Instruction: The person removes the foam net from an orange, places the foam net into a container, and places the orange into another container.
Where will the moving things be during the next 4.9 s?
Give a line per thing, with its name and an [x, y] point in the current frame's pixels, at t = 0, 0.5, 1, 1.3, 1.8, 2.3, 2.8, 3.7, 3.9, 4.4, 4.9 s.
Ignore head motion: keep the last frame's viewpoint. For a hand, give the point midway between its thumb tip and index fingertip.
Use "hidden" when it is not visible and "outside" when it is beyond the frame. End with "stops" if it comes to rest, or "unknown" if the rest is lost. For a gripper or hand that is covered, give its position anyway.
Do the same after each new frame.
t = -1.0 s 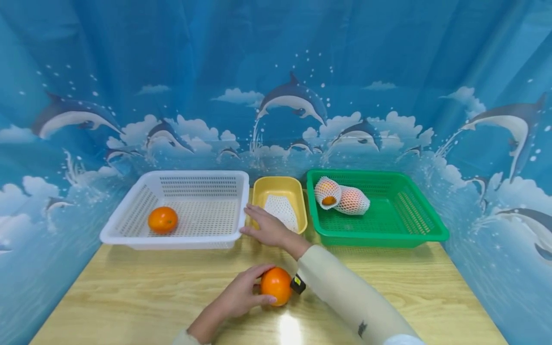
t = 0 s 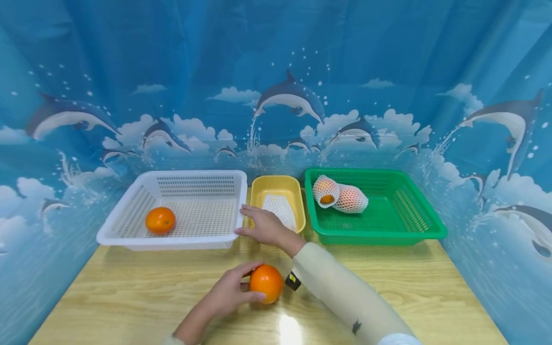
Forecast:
bare orange: [267, 284] [242, 275] [214, 234] [208, 221] [198, 208] [189, 218] [185, 227] stops
left hand: [264, 279] [235, 267] [204, 228] [197, 215] [193, 201] [188, 211] [185, 221] [185, 221] [186, 221] [187, 214] [206, 205]

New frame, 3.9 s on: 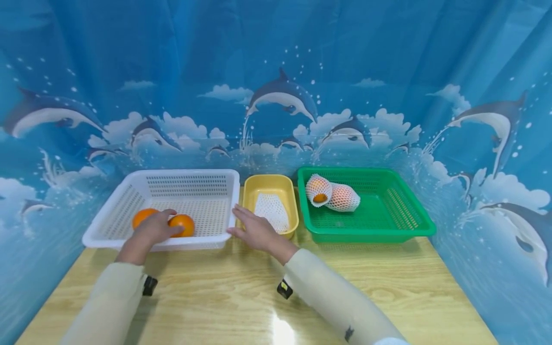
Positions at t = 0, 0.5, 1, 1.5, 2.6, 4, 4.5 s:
left hand: [177, 221] [178, 215] [198, 205] [230, 204] [293, 221] [315, 222] [316, 222]
right hand: [229, 219] [230, 220] [246, 225] [270, 223] [316, 192] [317, 185] [315, 186]

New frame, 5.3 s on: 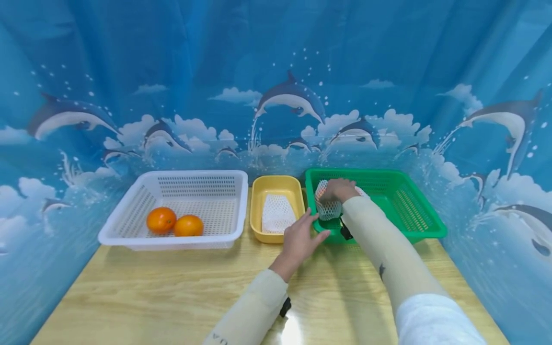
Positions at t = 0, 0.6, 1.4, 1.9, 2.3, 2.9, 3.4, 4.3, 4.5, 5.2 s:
orange in white foam net: [328, 196] [328, 198] [328, 198] [331, 198] [333, 198] [328, 196] [313, 204] [288, 227] [284, 229] [279, 235]
left hand: [323, 222] [323, 222] [323, 222] [323, 222] [322, 219] [309, 202] [295, 196] [282, 217] [281, 221] [274, 224]
right hand: [325, 193] [326, 190] [325, 193] [329, 193] [334, 195] [329, 193] [314, 201] [290, 221] [285, 228] [282, 235]

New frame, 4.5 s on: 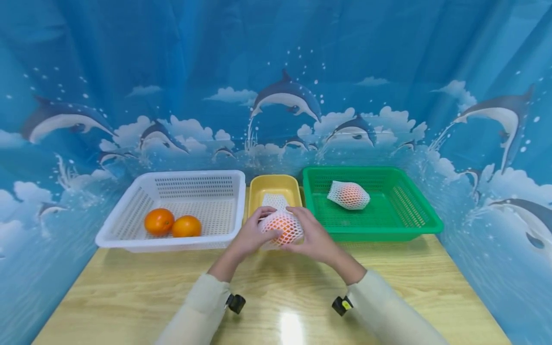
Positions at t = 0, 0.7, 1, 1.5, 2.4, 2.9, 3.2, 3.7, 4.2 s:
orange in white foam net: [282, 228] [277, 234] [274, 232] [272, 246] [272, 269] stops
left hand: [278, 220] [271, 223] [269, 228] [267, 242] [266, 262] [265, 267] [265, 267] [265, 263] [265, 261]
right hand: [283, 227] [280, 233] [280, 233] [273, 246] [274, 266] [275, 266] [270, 271] [271, 268] [272, 262]

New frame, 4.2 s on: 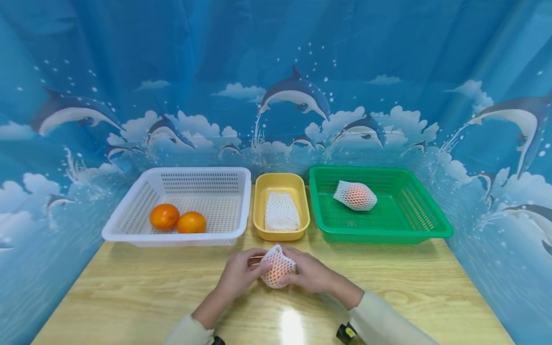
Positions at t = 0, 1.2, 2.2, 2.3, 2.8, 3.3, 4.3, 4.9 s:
right hand: [277, 261] [276, 268] [277, 269] [277, 268] [273, 273] [273, 269] stops

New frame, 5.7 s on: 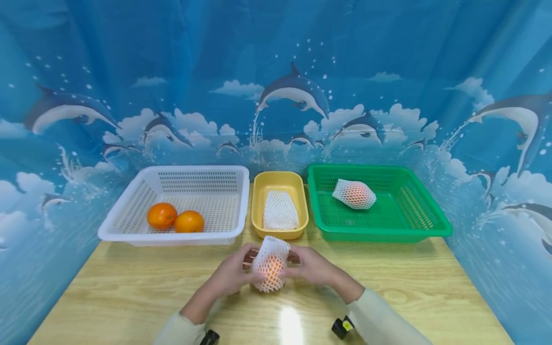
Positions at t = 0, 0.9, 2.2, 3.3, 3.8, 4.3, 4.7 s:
left hand: [264, 263] [267, 264] [270, 267] [275, 267] [271, 274] [270, 270] [275, 275]
right hand: [278, 263] [266, 272] [269, 268] [274, 272] [269, 277] [272, 278] [277, 279]

